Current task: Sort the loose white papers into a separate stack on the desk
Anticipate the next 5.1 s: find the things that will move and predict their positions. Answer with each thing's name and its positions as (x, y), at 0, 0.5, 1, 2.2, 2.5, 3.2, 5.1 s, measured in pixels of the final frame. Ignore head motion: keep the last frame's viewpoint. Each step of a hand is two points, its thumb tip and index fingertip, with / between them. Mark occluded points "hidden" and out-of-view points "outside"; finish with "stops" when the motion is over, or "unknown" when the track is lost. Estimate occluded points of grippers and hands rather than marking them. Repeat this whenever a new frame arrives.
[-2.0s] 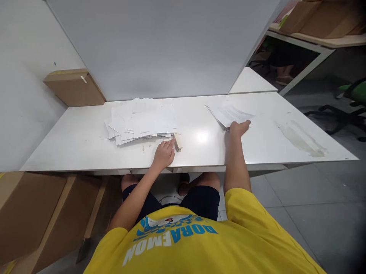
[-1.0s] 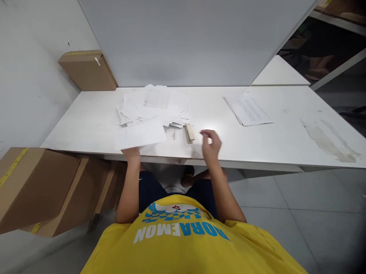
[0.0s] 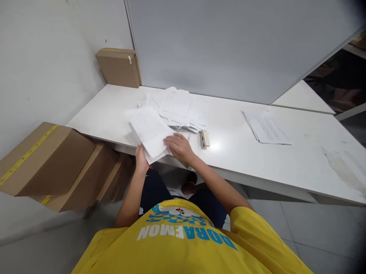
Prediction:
white printed paper set: (151, 132) (156, 140) (189, 124) (181, 137) (182, 140) (229, 163) (282, 132)
left hand: (144, 141)/(147, 139) (152, 147)/(151, 144) (169, 128)/(175, 126) (164, 137)/(159, 133) (163, 136)/(158, 136) (195, 142)/(204, 136) (194, 132)/(198, 123)
right hand: (169, 143)/(163, 144) (172, 146)/(171, 135) (212, 133)/(234, 118) (197, 143)/(196, 140) (199, 146)/(196, 145) (247, 165)/(244, 163) (288, 144)/(293, 147)

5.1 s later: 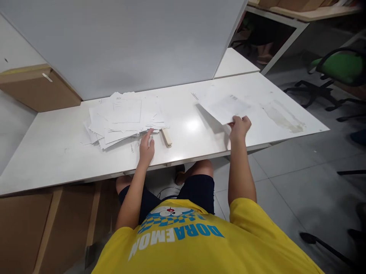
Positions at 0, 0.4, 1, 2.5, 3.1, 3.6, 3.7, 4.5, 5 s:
white printed paper set: (226, 108) (222, 107) (218, 106) stops
white printed forms with dark corners: hidden hidden hidden (183, 138) (171, 146) (172, 148) (173, 148) (210, 146) (204, 143)
left hand: (153, 139)/(154, 128) (156, 139)/(157, 131) (138, 133)/(132, 123) (128, 136)/(132, 131) (130, 126)/(133, 126) (155, 170)/(166, 166) (155, 170)/(165, 165) (188, 156)/(193, 152) (187, 148)/(180, 139)

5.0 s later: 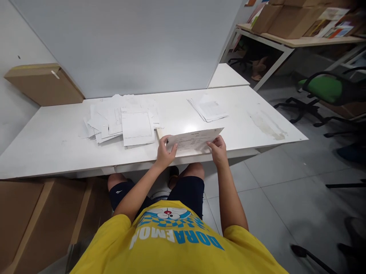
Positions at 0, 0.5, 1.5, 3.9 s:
white printed forms with dark corners: (193, 142) (191, 138) (187, 158) (209, 106)
left hand: (176, 144)/(171, 136) (169, 139)/(166, 133) (144, 129)/(142, 122) (165, 136)/(171, 135)
right hand: (207, 142)/(211, 138) (208, 138)/(210, 136) (202, 152)/(202, 152) (217, 113)/(223, 106)

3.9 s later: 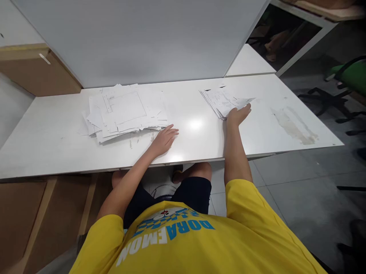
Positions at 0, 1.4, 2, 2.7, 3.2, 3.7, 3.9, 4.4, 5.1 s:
white sheets with printed box: (126, 109) (157, 135) (131, 116) (128, 124) (117, 115) (121, 142) (121, 143) (160, 167) (186, 171)
left hand: (174, 137)/(179, 135) (145, 157)/(143, 145) (132, 144)/(130, 138) (132, 139)/(132, 133) (113, 148)/(97, 130) (99, 156)/(91, 144) (97, 154)/(100, 146) (143, 149)/(145, 148) (162, 159)/(163, 158)
right hand: (233, 109)/(242, 101) (162, 134)/(161, 126) (135, 111)/(131, 101) (132, 112)/(133, 105) (142, 117)/(151, 109) (138, 152)/(144, 143) (140, 152)/(145, 144) (168, 176)/(172, 176) (202, 178)/(201, 172)

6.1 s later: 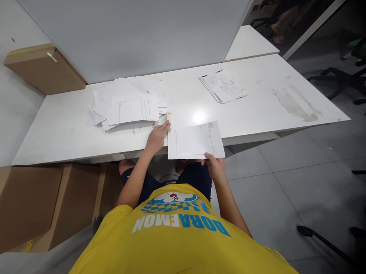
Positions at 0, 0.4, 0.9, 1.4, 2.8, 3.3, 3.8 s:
white sheets with printed box: (196, 141) (192, 142) (193, 140) (230, 94) (221, 88) stops
white sheets with printed box: (134, 110) (134, 110) (134, 110) (134, 110) (138, 113) (139, 115) (147, 129)
beige stapler: (169, 120) (169, 120) (169, 120) (167, 119) (160, 128) (164, 128) hidden
left hand: (162, 134)/(172, 124) (162, 135)/(172, 124) (162, 136)/(173, 126) (162, 136)/(171, 124) (135, 125)/(134, 109) (127, 125)/(129, 113) (150, 143)/(153, 134)
right hand: (205, 153)/(206, 147) (202, 153)/(203, 146) (202, 151)/(204, 144) (238, 107)/(240, 109) (163, 138)/(159, 129) (167, 136)/(164, 127) (179, 142)/(161, 132)

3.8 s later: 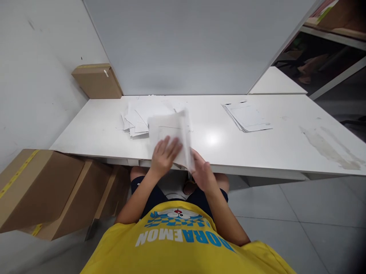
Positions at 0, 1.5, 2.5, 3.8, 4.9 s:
white sheets with printed box: (170, 139) (237, 145) (211, 167) (213, 163) (235, 155)
left hand: (174, 153)/(177, 145) (211, 144)/(207, 135) (177, 139)/(177, 139) (196, 140)/(197, 132) (192, 136)/(195, 129)
right hand: (205, 158)/(186, 145) (250, 149)/(253, 145) (232, 167)/(228, 165) (232, 164)/(230, 162) (260, 159)/(260, 157)

